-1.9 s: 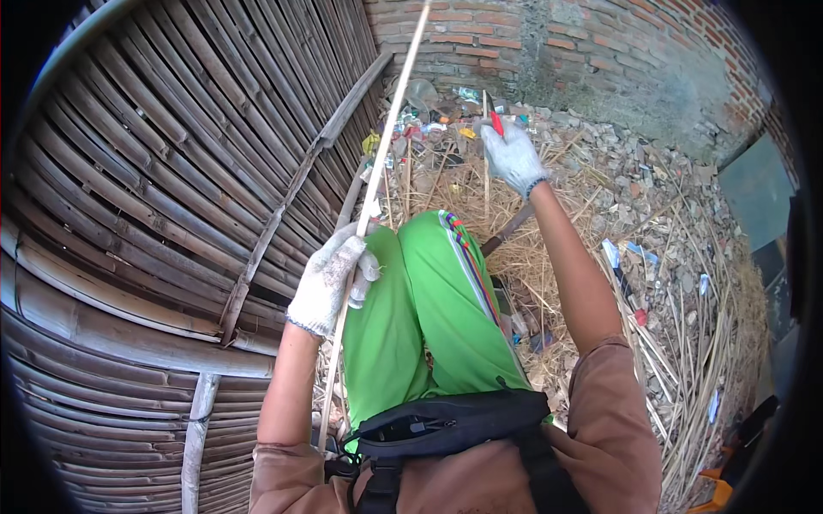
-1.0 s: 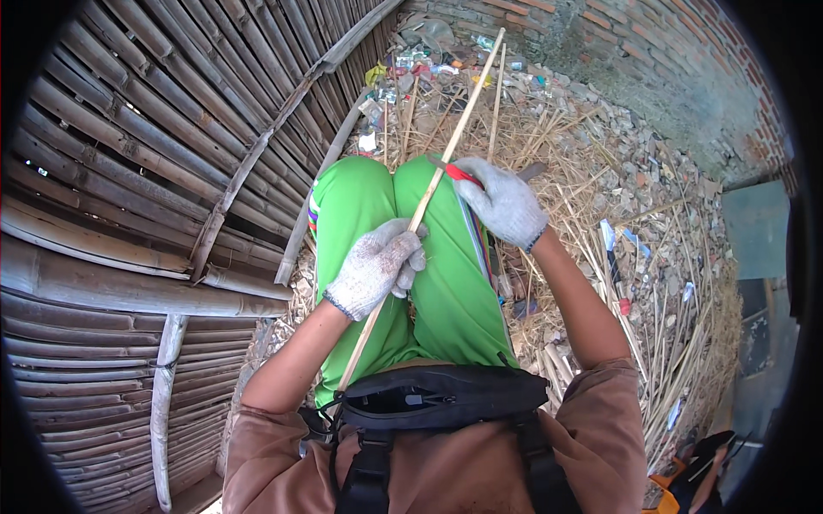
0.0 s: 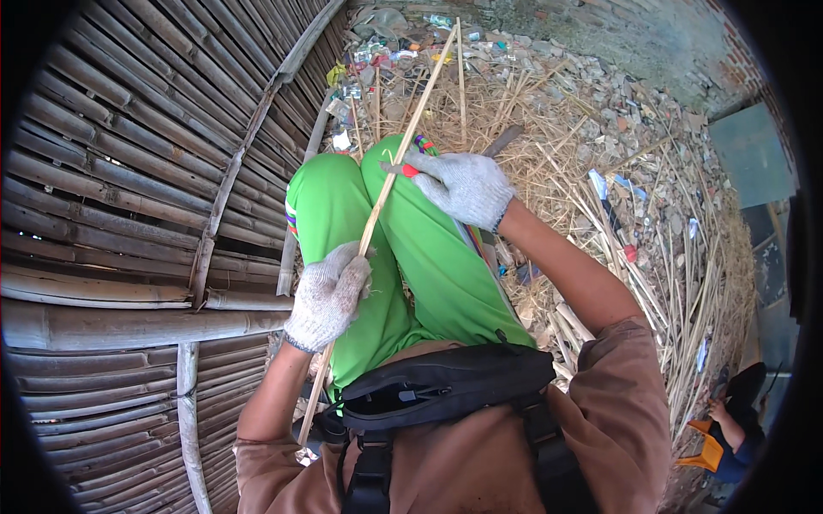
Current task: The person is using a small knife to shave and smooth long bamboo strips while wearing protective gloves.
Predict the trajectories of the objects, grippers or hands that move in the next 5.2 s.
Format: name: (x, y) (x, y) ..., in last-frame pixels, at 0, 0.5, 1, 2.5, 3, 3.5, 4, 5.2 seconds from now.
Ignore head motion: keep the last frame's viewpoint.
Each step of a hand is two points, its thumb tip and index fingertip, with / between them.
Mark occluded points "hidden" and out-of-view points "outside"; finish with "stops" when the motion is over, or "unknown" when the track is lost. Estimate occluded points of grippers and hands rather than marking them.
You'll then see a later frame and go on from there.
long thin bamboo strip: (374, 216) (364, 233) (377, 214) (353, 263) (364, 249) (359, 255) (358, 262) (374, 251)
small red-handled knife: (409, 170) (404, 169) (410, 166) (412, 168) (426, 152) (422, 152) (427, 155) (490, 89)
left hand: (363, 259)/(370, 255) (340, 297)/(349, 296) (371, 239)/(377, 238) (313, 378)/(315, 368) (337, 341)/(342, 333) (335, 327)/(338, 320) (329, 352)/(332, 343) (317, 367)/(321, 365)
right hand: (424, 178)/(412, 160) (418, 177)/(408, 160) (424, 177)/(414, 159) (424, 175)/(415, 158) (436, 161)/(429, 143) (431, 159)/(432, 150) (432, 163)/(440, 156) (486, 95)/(499, 102)

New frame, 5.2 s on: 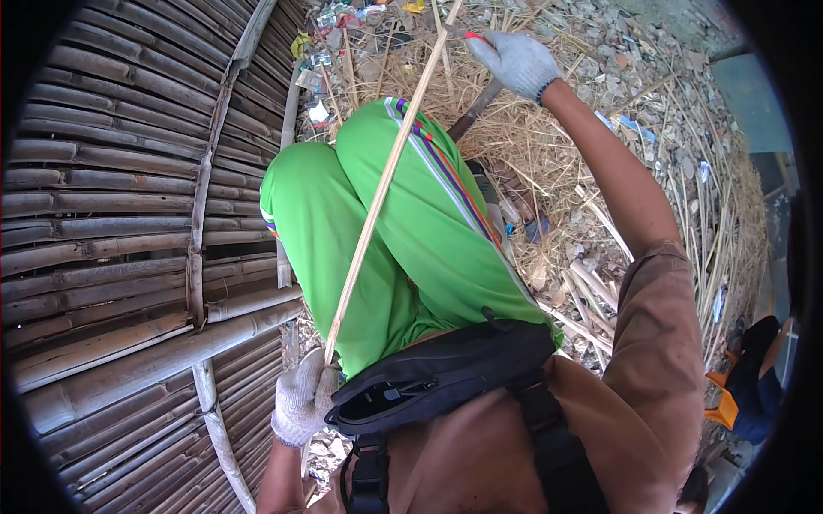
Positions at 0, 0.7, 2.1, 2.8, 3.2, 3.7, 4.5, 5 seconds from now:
long thin bamboo strip: (365, 238) (371, 227) (375, 190) (391, 172) (336, 127) (307, 142) (330, 158) (334, 176)
small red-handled knife: (471, 36) (429, 122) (482, 80) (428, 149) (369, 94) (372, 44) (356, 127) (354, 151)
left hand: (325, 371)/(328, 367) (345, 367)/(333, 353) (351, 242)/(363, 236) (385, 183)/(397, 191) (336, 147)/(349, 155) (304, 166)/(321, 166) (335, 174)/(347, 180) (336, 188)/(346, 192)
right hand: (468, 44)/(485, 49) (429, 132)/(455, 127) (481, 86)/(482, 99) (423, 161)/(448, 155) (363, 114)/(395, 99) (351, 64)/(391, 52) (350, 142)/(378, 128) (347, 167)/(374, 152)

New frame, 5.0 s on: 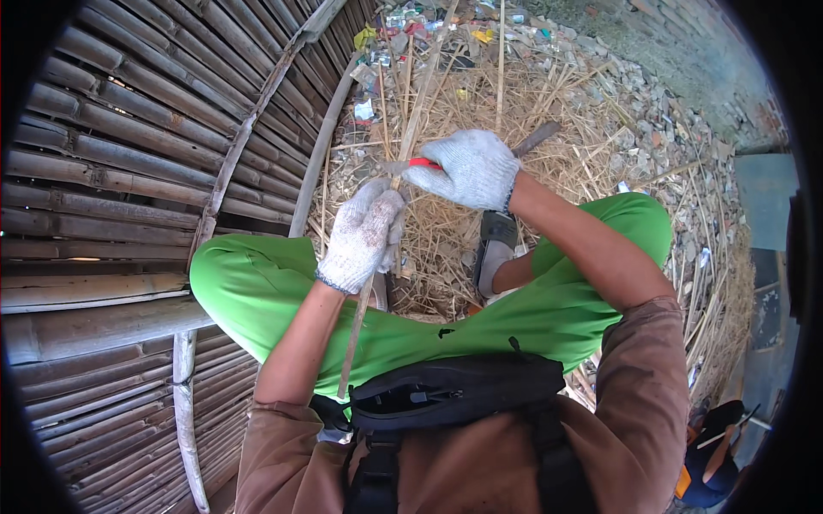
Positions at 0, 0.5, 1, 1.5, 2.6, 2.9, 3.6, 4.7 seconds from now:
long thin bamboo strip: (396, 182) (396, 162) (404, 172) (395, 166) (428, 173) (435, 197) (398, 203) (406, 181)
small red-handled knife: (418, 163) (424, 138) (428, 150) (475, 108) (494, 91) (537, 74) (641, 82) (421, 188)
left hand: (395, 195)/(403, 201) (396, 175)/(404, 181) (404, 187)/(411, 195) (392, 182)/(402, 191) (408, 215)/(415, 221) (396, 269)/(397, 279) (339, 308)/(346, 316) (400, 201)/(409, 207)
right hand: (410, 177)/(434, 169) (416, 154)/(442, 144) (421, 164)/(446, 156) (464, 116)/(482, 122) (483, 100)/(503, 105) (529, 78)/(542, 89) (633, 73)/(644, 91) (414, 203)/(441, 195)

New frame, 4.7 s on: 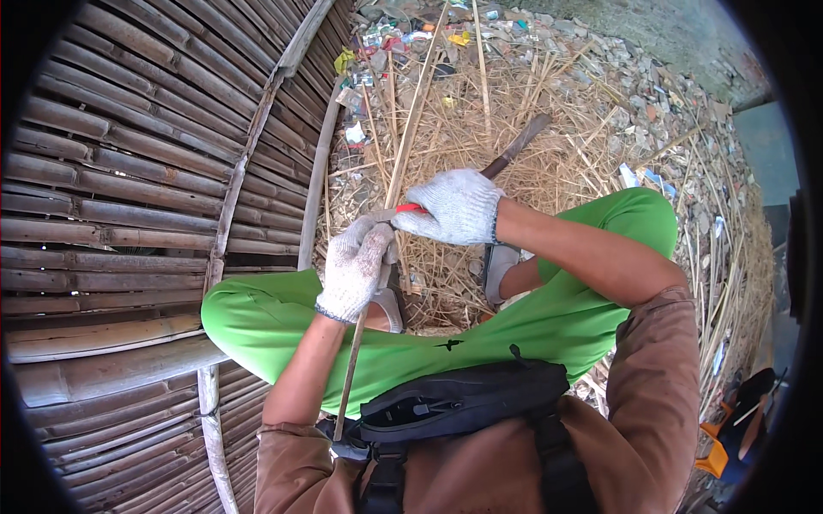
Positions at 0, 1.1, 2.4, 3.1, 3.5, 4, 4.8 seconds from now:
long thin bamboo strip: (390, 206) (405, 209) (392, 207) (396, 222) (392, 217) (402, 224) (415, 243)
small red-handled knife: (406, 209) (445, 136) (419, 173) (419, 197) (416, 195) (458, 127) (533, 70)
left hand: (386, 226)/(397, 230) (398, 254)/(397, 244) (391, 234)/(402, 239) (396, 251)/(402, 250) (393, 246)/(397, 247) (394, 266)/(399, 270) (387, 310)/(388, 305)
right hand: (400, 225)/(429, 213) (436, 147)/(460, 148) (411, 185)/(440, 184) (415, 204)/(441, 199) (412, 213)/(436, 201) (449, 136)/(471, 139) (519, 78)/(532, 84)

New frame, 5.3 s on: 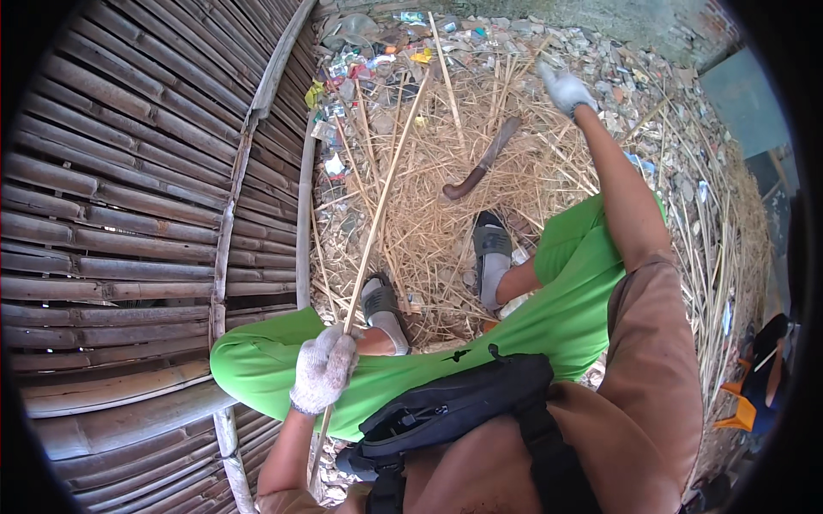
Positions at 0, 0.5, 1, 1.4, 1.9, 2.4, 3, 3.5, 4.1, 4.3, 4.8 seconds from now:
long thin bamboo strip: (363, 270) (373, 252) (375, 256) (373, 257) (395, 270) (370, 261) (368, 257) (377, 268) (372, 260) (368, 259) (385, 278)
small red-handled knife: (545, 67) (401, 192) (411, 184) (419, 148) (483, 75) (415, 145) (395, 219) (410, 176) (403, 200) (406, 189) (451, 113)
left hand: (355, 336)/(363, 338) (370, 295)/(377, 294) (375, 299)/(374, 297) (369, 320)/(370, 312) (364, 368)/(368, 355) (366, 315)/(363, 304) (366, 300)/(363, 290) (371, 326)/(370, 326) (365, 328)/(362, 320) (360, 331)/(357, 318) (363, 373)/(363, 359)
right hand: (544, 64)/(557, 76) (397, 203)/(422, 197) (405, 197)/(430, 191) (413, 157)/(440, 156) (469, 76)/(488, 86) (408, 155)/(431, 158) (394, 233)/(420, 220) (406, 188)/(436, 187) (401, 214)/(426, 202) (402, 204)/(426, 192) (440, 121)/(463, 124)

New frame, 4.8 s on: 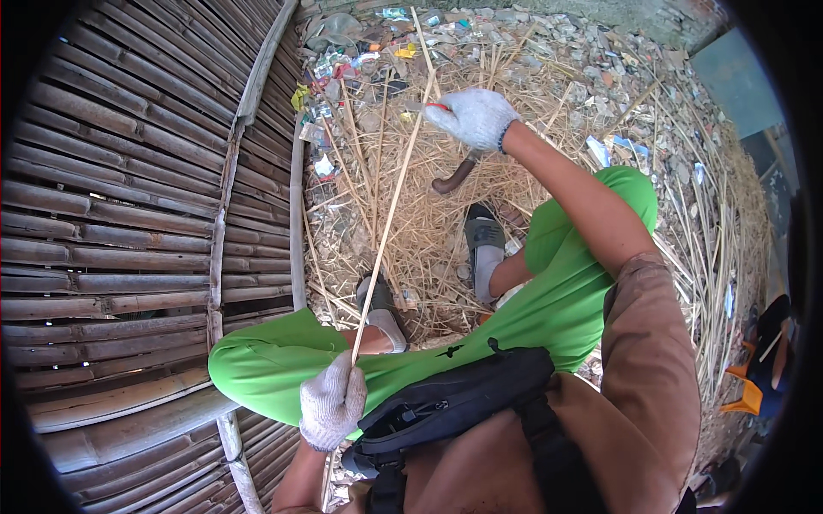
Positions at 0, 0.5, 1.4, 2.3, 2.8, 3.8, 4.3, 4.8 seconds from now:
long thin bamboo strip: (374, 276) (341, 273) (373, 244) (366, 244) (358, 243) (385, 266) (378, 265) (380, 292)
small red-handled knife: (436, 107) (419, 142) (386, 213) (387, 252) (393, 179) (438, 112) (429, 135) (477, 76)
left hand: (356, 372)/(356, 357) (347, 355)/(353, 341) (367, 277)/(380, 272) (367, 285)/(376, 290) (361, 285)/(372, 287) (366, 354)/(374, 355) (363, 358)/(372, 356) (353, 396)/(363, 393)
right hand: (424, 115)/(449, 117) (450, 80)/(461, 95) (371, 236)/(396, 231) (383, 265)/(410, 252) (391, 189)/(417, 183) (426, 128)/(452, 130) (420, 150)/(441, 146) (468, 83)/(476, 85)

